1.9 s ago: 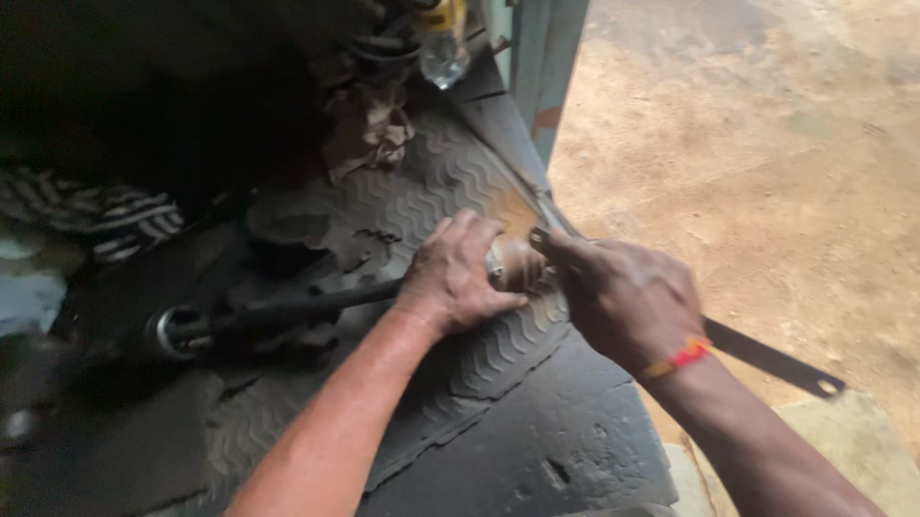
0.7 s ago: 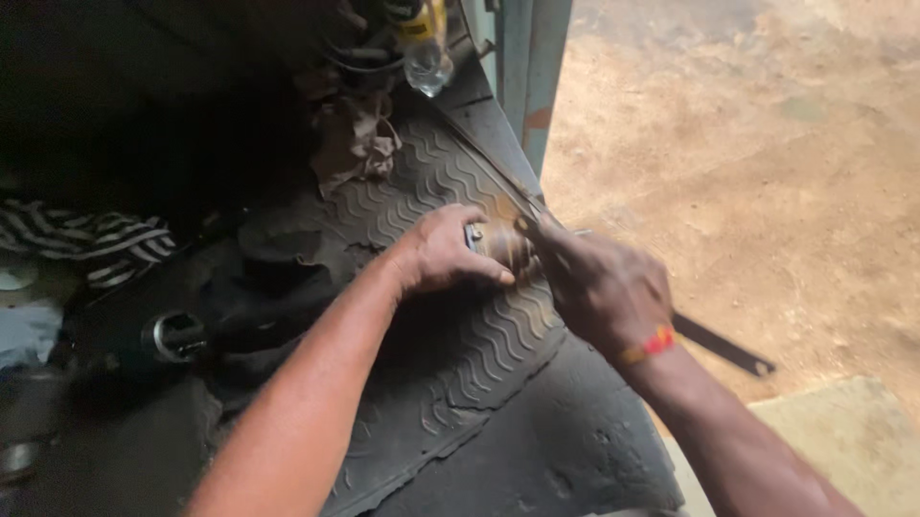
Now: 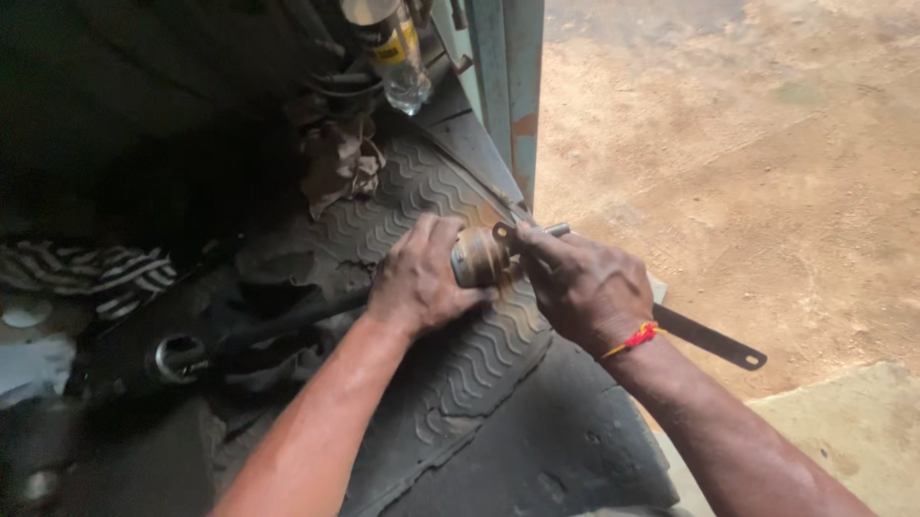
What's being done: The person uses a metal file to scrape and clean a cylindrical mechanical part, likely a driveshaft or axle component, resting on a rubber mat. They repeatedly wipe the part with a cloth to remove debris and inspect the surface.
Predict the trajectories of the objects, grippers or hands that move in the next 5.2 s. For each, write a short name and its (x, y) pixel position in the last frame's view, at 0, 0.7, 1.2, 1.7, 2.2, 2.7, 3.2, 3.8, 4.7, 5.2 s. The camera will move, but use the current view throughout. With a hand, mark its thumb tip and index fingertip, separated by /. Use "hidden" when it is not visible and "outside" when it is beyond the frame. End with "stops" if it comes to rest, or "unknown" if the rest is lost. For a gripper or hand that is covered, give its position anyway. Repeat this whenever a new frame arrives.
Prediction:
black driveshaft with rusty CV joint: (345, 302) (339, 293) (323, 296) (324, 294) (323, 292) (320, 290) (333, 287) (337, 315) stops
flat dark metal file blade: (670, 320) (677, 325) (677, 342) (671, 329) (665, 326) (658, 320) (662, 313) (677, 333) (666, 316) (670, 333)
left hand: (493, 296)/(461, 226) (498, 288)/(465, 244) (495, 281)/(466, 247) (492, 278)/(475, 248) (490, 271)/(473, 250) (489, 272)/(468, 223) (483, 292)/(455, 214) (491, 298)/(457, 223) (490, 285)/(454, 220) (488, 285)/(450, 219)
right hand: (524, 253)/(516, 231) (531, 261)/(522, 244) (530, 265)/(522, 247) (524, 256)/(514, 245) (517, 256)/(504, 236) (512, 244)/(502, 220) (513, 242)/(500, 222) (525, 257)/(514, 248) (516, 251)/(501, 229) (519, 262)/(506, 236)

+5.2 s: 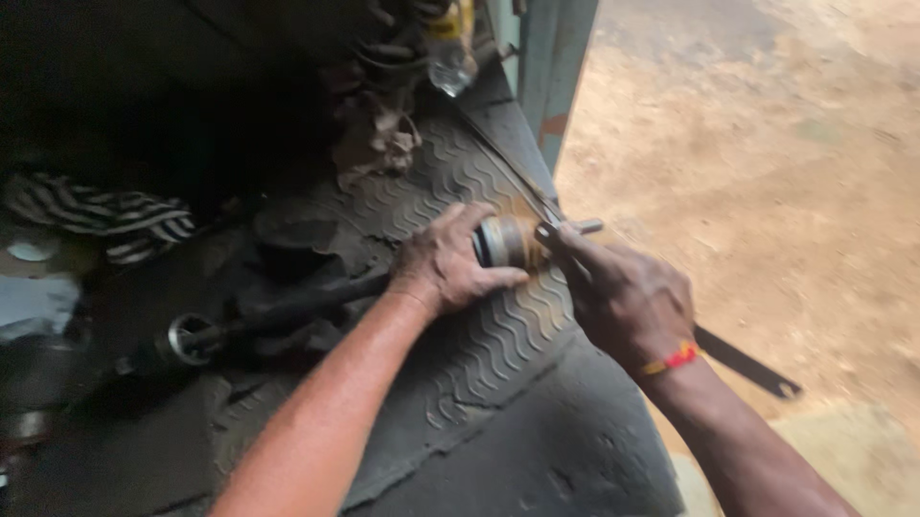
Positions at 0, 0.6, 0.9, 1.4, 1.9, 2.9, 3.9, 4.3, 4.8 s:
black driveshaft with rusty CV joint: (362, 289) (360, 290) (365, 296) (371, 295) (371, 295) (387, 280) (374, 288) stops
flat dark metal file blade: (709, 343) (705, 334) (699, 324) (720, 329) (697, 304) (784, 347) (717, 351) (704, 338) (717, 373)
left hand: (521, 280)/(488, 211) (518, 279)/(490, 220) (521, 285)/(493, 218) (524, 289)/(493, 222) (523, 289)/(494, 221) (536, 294)/(502, 225) stops
right hand: (560, 259)/(548, 232) (563, 251)/(553, 229) (559, 245)/(543, 230) (564, 248)/(542, 233) (566, 238)/(547, 247) (619, 273)/(617, 249) (568, 263)/(557, 250) (561, 252)/(549, 231) (564, 275)/(554, 254)

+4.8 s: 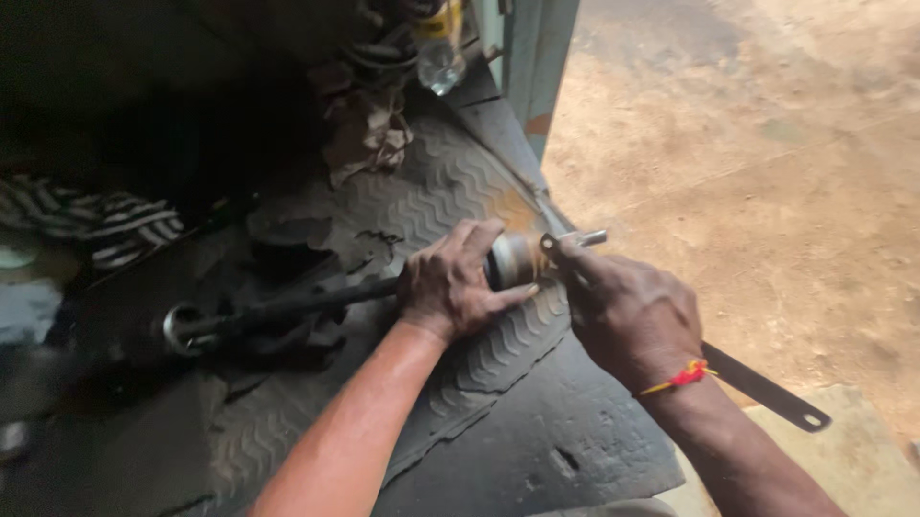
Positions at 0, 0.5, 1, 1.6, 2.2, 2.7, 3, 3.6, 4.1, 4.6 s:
black driveshaft with rusty CV joint: (369, 290) (373, 288) (363, 285) (349, 275) (365, 279) (369, 279) (365, 281) (365, 278) (349, 279) (352, 274)
flat dark metal file blade: (717, 362) (697, 324) (700, 347) (693, 333) (720, 350) (697, 349) (707, 369) (704, 359) (690, 346) (692, 369)
left hand: (535, 290)/(500, 225) (536, 288)/(499, 223) (525, 284)/(493, 222) (510, 236)/(482, 220) (518, 297)/(496, 227) (525, 292)/(499, 229) (524, 290)/(496, 235) (524, 291)/(496, 224) (516, 271)/(493, 231) (518, 262)/(494, 222)
right hand: (564, 271)/(553, 251) (558, 246)/(541, 229) (560, 257)/(550, 242) (560, 249)/(556, 226) (572, 274)/(560, 248) (559, 261)/(548, 232) (567, 275)/(554, 238) (568, 270)/(554, 241) (561, 257)/(551, 230) (559, 271)/(549, 243)

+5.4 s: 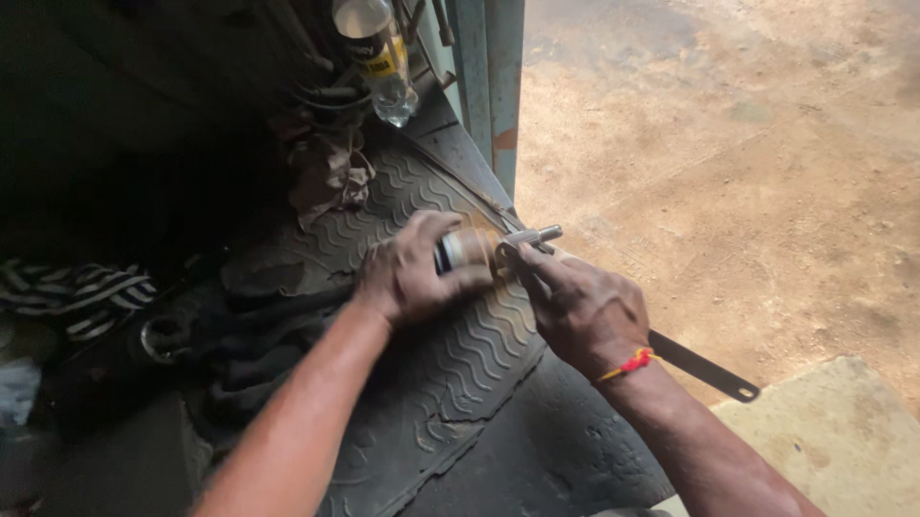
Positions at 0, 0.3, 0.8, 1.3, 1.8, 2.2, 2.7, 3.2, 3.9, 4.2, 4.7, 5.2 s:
flat dark metal file blade: (664, 348) (670, 353) (664, 341) (655, 341) (653, 318) (647, 313) (652, 340) (665, 344) (653, 352) (649, 337) (650, 352) (675, 408)
left hand: (485, 280)/(451, 218) (487, 313)/(451, 234) (492, 291)/(461, 231) (490, 294)/(455, 233) (490, 286)/(462, 231) (480, 268)/(458, 227) (479, 260)/(458, 228) (485, 299)/(457, 225) (487, 274)/(457, 242) (491, 273)/(457, 238) (483, 271)/(448, 241) (485, 303)/(463, 218)
right hand: (522, 271)/(515, 254) (529, 281)/(516, 260) (518, 260)/(512, 246) (517, 263)/(507, 245) (521, 259)/(509, 235) (515, 250)/(508, 225) (520, 264)/(517, 235) (530, 275)/(519, 249) (520, 272)/(508, 242) (519, 259)/(506, 232) (518, 269)/(505, 238) (535, 341)/(528, 301)

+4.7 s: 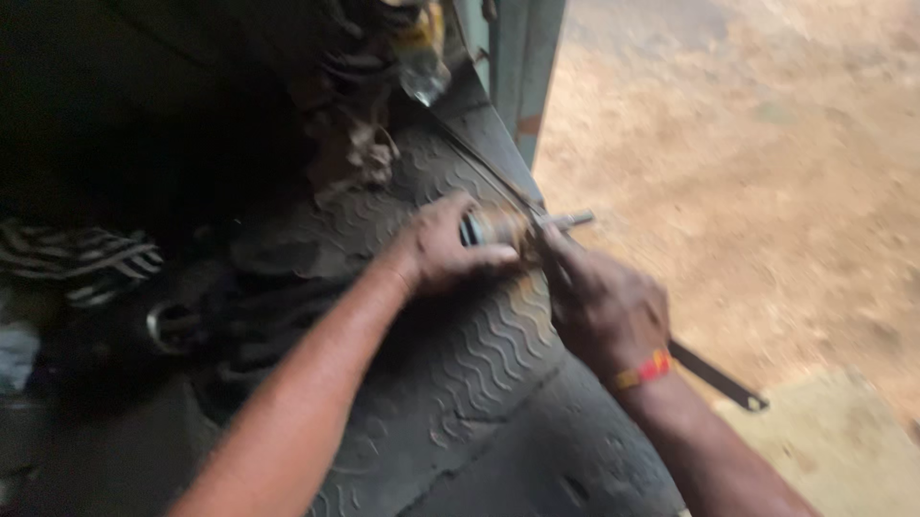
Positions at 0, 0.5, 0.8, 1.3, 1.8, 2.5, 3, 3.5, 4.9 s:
black driveshaft with rusty CV joint: (342, 286) (350, 274) (348, 287) (355, 283) (357, 281) (334, 278) (340, 274) (347, 263) (351, 324)
flat dark metal file blade: (684, 358) (704, 417) (747, 396) (699, 365) (688, 356) (670, 346) (680, 380) (695, 379) (671, 308)
left hand: (508, 258)/(470, 224) (507, 292)/(492, 202) (512, 291)/(486, 221) (518, 280)/(487, 215) (520, 293)/(492, 222) (503, 260)/(480, 226) (504, 248)/(483, 216) (506, 235)/(474, 193) (505, 261)/(458, 218)
right hand: (549, 259)/(539, 226) (559, 336)/(556, 294) (597, 289)/(599, 251) (568, 267)/(542, 227) (547, 256)/(533, 213) (554, 262)/(539, 214) (554, 280)/(545, 240) (565, 291)/(560, 257) (531, 229)/(519, 202)

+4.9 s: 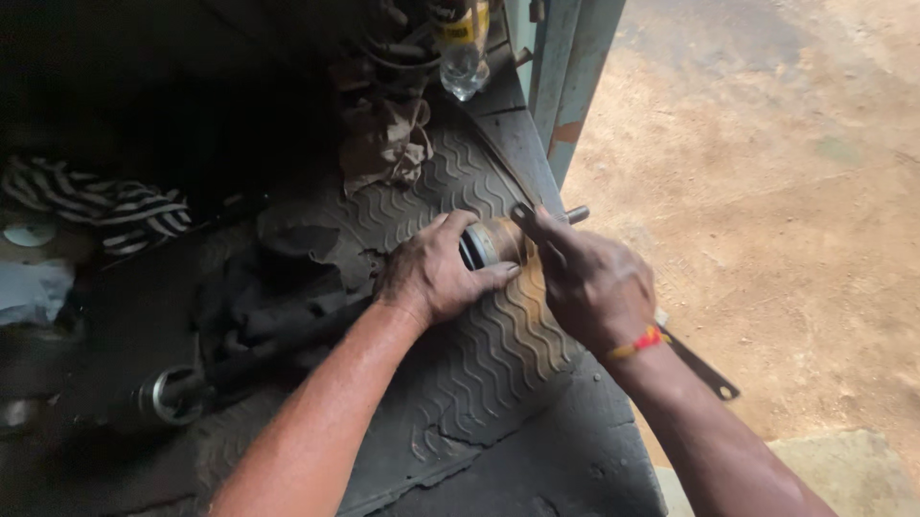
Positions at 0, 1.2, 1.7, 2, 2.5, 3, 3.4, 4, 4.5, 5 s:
black driveshaft with rusty CV joint: (352, 314) (356, 317) (376, 305) (373, 304) (374, 301) (371, 298) (371, 293) (359, 316) (361, 311) (364, 307)
flat dark metal file blade: (676, 348) (746, 395) (724, 404) (702, 368) (717, 384) (711, 387) (712, 412) (762, 455) (727, 434) (714, 409)
left hand: (514, 274)/(473, 223) (507, 286)/(491, 265) (522, 247)/(492, 239) (508, 232)/(492, 237) (499, 225)/(488, 237) (494, 232)/(483, 234) (496, 218)/(480, 232) (519, 277)/(489, 264) (497, 247)/(491, 250) (497, 241)/(485, 258)
right hand: (544, 245)/(535, 217) (609, 302)/(606, 262) (589, 295)/(577, 255) (570, 274)/(557, 244) (566, 274)/(558, 245) (570, 283)/(549, 248) (565, 332)/(550, 290) (602, 341)/(594, 303) (575, 314)/(563, 278) (572, 291)/(556, 264)

